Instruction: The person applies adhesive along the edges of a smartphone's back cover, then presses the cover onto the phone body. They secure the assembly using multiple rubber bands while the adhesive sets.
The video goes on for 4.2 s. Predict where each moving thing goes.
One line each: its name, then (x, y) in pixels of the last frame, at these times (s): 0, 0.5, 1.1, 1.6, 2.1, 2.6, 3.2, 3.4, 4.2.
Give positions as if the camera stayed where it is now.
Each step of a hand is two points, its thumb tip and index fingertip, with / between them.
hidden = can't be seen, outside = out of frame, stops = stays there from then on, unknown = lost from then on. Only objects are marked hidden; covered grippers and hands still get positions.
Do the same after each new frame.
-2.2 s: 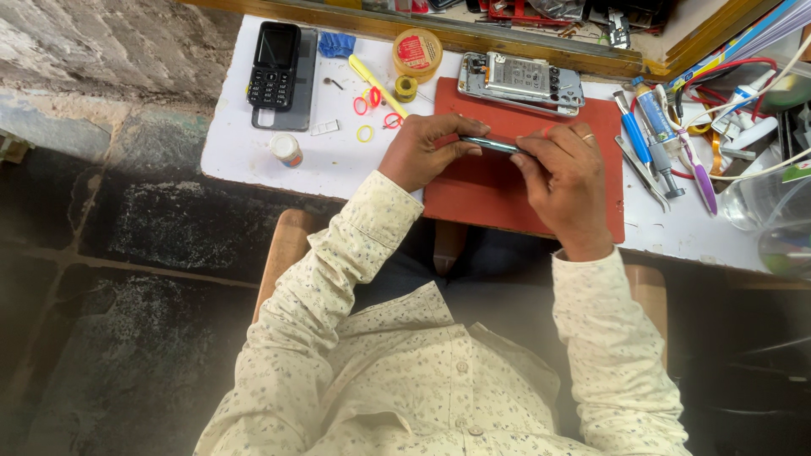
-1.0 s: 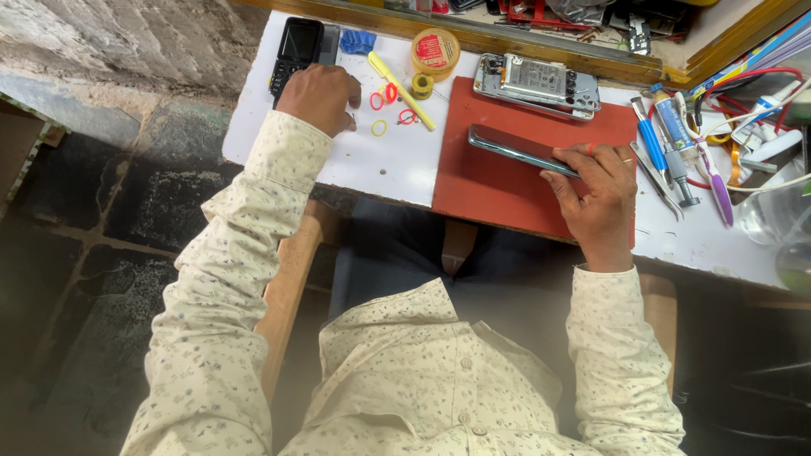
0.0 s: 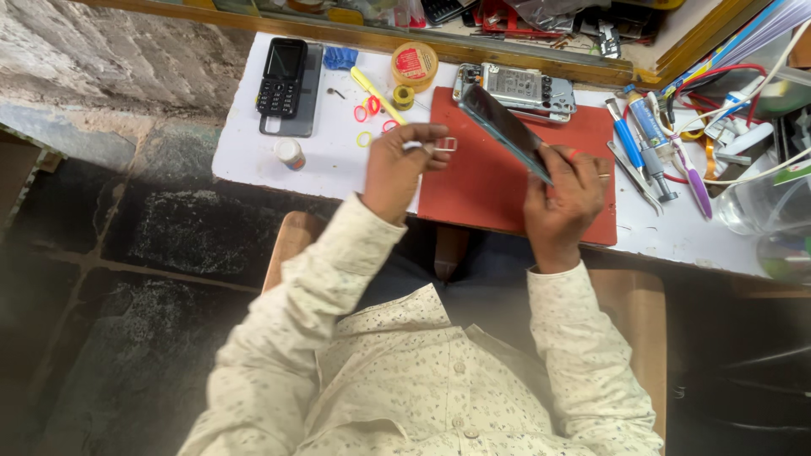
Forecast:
light blue smartphone: (507, 133) (485, 127) (532, 135) (531, 136) (529, 133) (539, 125) (539, 124) (531, 128) (533, 128)
small SIM tray: (437, 146) (457, 133) (484, 117) (496, 101) (494, 100) (495, 89) (503, 96) (494, 97) hidden
red rubber band: (572, 155) (537, 147) hidden hidden hidden hidden hidden hidden hidden
left hand: (432, 145)/(443, 131) (460, 113)/(468, 115) (473, 112)/(478, 101) (484, 98)/(482, 86) (490, 99)/(489, 89) (512, 116)/(480, 82) (516, 109)/(507, 78) (504, 103)/(501, 80) (503, 104)/(502, 78)
right hand: (533, 166)/(541, 146) (479, 182)/(512, 144) (542, 147)/(551, 112) (545, 146)/(550, 114) (539, 146)/(559, 109) (543, 142)/(570, 106) (539, 144)/(574, 108) (535, 143)/(566, 124) (541, 142)/(567, 125)

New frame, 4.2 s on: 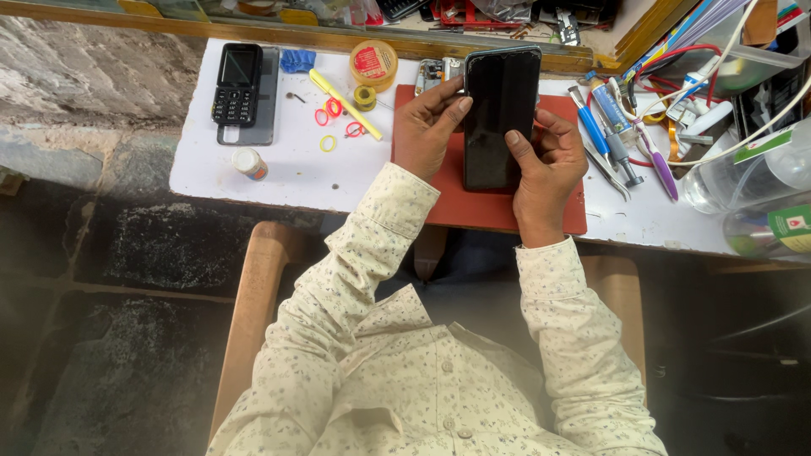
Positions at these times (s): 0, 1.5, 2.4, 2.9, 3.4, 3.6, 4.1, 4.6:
light blue smartphone: (501, 120) (499, 120) (460, 120) (465, 113) (468, 113) (469, 112) (481, 134) (477, 139)
left hand: (469, 98)/(466, 72) (466, 98)/(465, 73) (448, 87)/(462, 68) (440, 96)/(438, 59) (457, 99)/(436, 74) (459, 97)/(440, 74) (470, 139)/(471, 104) (467, 140)/(470, 124)
right hand: (509, 134)/(534, 116) (507, 136)/(536, 111) (446, 159)/(465, 135) (483, 148)/(488, 126) (477, 134)/(487, 125) (479, 134)/(488, 126) (490, 141)/(496, 130) (485, 143)/(489, 133)

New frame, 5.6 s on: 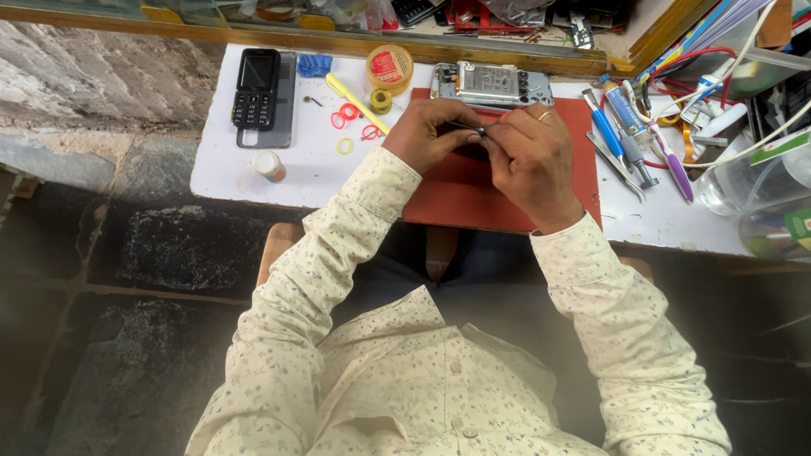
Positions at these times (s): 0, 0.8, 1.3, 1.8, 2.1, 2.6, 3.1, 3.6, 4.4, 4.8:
light blue smartphone: (484, 134) (494, 140) (501, 146) (503, 148) (498, 145) (492, 149) (496, 159) (479, 187) (509, 198) (453, 196)
red rubber band: hidden hidden hidden hidden hidden (527, 209) (593, 203) (543, 216) (588, 207) (513, 195)
left hand: (475, 137)/(478, 125) (479, 140)/(481, 130) (477, 142)/(478, 132) (473, 145)/(468, 127) (471, 141)/(450, 107) (452, 135)/(457, 130) (467, 160)/(474, 138) (452, 182)/(457, 158) (467, 204)/(481, 179) (478, 222)/(507, 192)
right hand: (485, 135)/(488, 130) (505, 149)/(513, 135) (518, 156)/(528, 140) (527, 167)/(541, 150) (534, 165)/(546, 152) (487, 203)/(490, 197) (571, 204)/(613, 194) (521, 238)/(535, 212) (566, 225)/(592, 168) (502, 214)/(502, 183)

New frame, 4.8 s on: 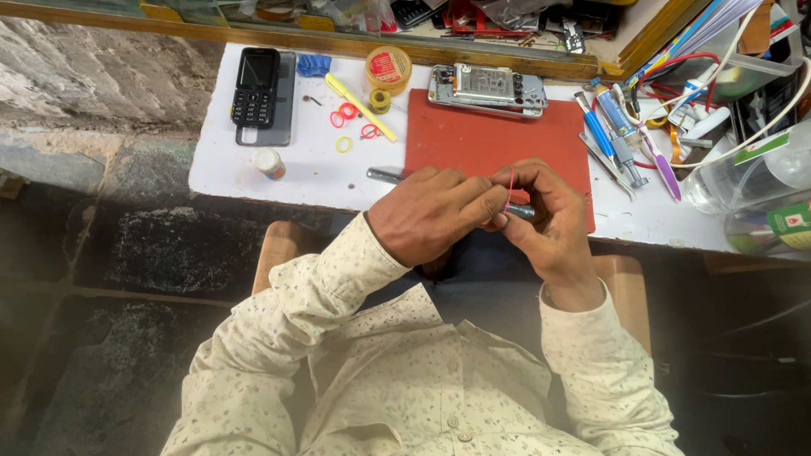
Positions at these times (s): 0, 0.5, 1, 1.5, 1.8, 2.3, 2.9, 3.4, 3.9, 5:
light blue smartphone: (451, 194) (442, 171) (466, 183) (470, 196) (473, 195) (438, 229) (404, 216) (370, 222) (388, 215) (401, 223)
red rubber band: (509, 193) (439, 133) (415, 158) hidden hidden hidden hidden (362, 272) (370, 258) hidden
red rubber band: (369, 130) (369, 130) (369, 130) (369, 130) (369, 130) (369, 130) (369, 130) (373, 129) (381, 133) (416, 151)
left hand: (476, 219)/(504, 189) (408, 152)/(419, 135) (426, 175)/(401, 125) (442, 188)/(436, 171) (442, 192)/(434, 180) (425, 244)/(420, 223) (396, 234)/(392, 207) (344, 194)/(356, 187) (374, 184)/(383, 176) (409, 202)/(409, 152)
right hand: (499, 212)/(498, 181) (481, 222)/(486, 185) (507, 220)/(515, 203) (515, 205)/(519, 191) (506, 195)/(517, 180) (465, 229)/(469, 209) (422, 220)/(420, 198) (375, 142)/(378, 135) (387, 129)/(392, 126) (431, 163)/(429, 167)

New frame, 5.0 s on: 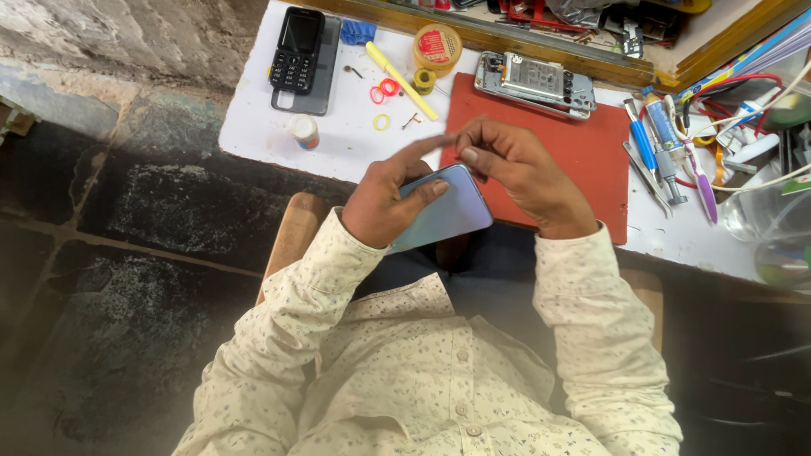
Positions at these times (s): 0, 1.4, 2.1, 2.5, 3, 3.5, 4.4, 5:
light blue smartphone: (428, 212) (470, 195) (458, 202) (502, 174) (503, 194) (522, 172) (557, 141) (545, 148)
red rubber band: hidden (437, 245) (399, 180) (432, 211) (468, 245) (468, 185) (503, 133) (494, 140)
red rubber band: (456, 139) (530, 207) (530, 205) (518, 164) (528, 161) (598, 154) (618, 141) (608, 147)
yellow rubber band: (381, 122) (381, 122) (381, 122) (381, 122) (381, 122) (381, 122) (432, 117) (458, 115)
left hand: (440, 191)/(446, 139) (457, 157)/(468, 131) (496, 235)/(549, 208) (494, 169)/(502, 133) (498, 157)/(506, 123) (486, 158)/(452, 93) (375, 119)/(363, 119) (455, 109)/(472, 100)
right hand: (468, 153)/(464, 157) (645, 274)/(637, 287) (515, 233)/(517, 198) (592, 198)/(615, 187) (559, 181)/(573, 161) (597, 173)/(588, 162) (614, 157)/(617, 147) (600, 163)/(604, 149)

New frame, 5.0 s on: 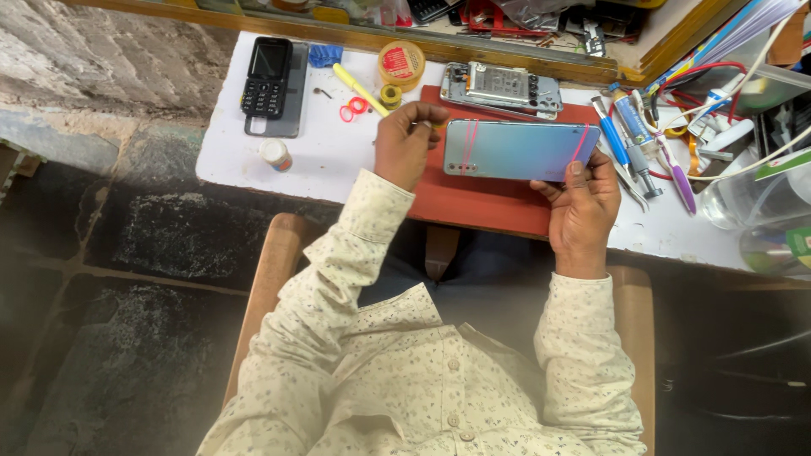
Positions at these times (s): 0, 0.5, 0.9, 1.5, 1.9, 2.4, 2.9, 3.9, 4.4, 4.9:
light blue smartphone: (521, 151) (505, 147) (508, 149) (504, 147) (503, 147) (503, 146) (501, 148) (508, 148) stops
red rubber band: (470, 147) (464, 133) (472, 137) (472, 132) (473, 131) (467, 129) (462, 136) hidden hidden (466, 139)
red rubber band: (579, 146) (553, 162) (554, 171) (555, 168) (552, 172) hidden hidden hidden (557, 171) (559, 161)
yellow rubber band: (433, 125) (469, 109) (478, 114) (477, 105) (517, 73) (523, 98) (507, 103) (466, 124) (473, 143) (518, 143)
left hand: (430, 119)/(446, 109) (464, 132)/(468, 113) (470, 139)/(476, 118) (471, 130)/(475, 112) (470, 134)/(475, 112) (465, 127)/(472, 106) (465, 128)/(471, 108) (476, 139)/(465, 95) (474, 134)/(464, 113) (466, 134)/(461, 112)
right hand: (575, 161)/(579, 147) (588, 142)/(594, 129) (488, 106)/(476, 82) (486, 100)/(481, 98) (513, 83)/(514, 67) (497, 130)/(500, 115) (496, 129)/(496, 125) (464, 146)/(482, 100) (493, 164)/(519, 112) (588, 132)/(600, 121)

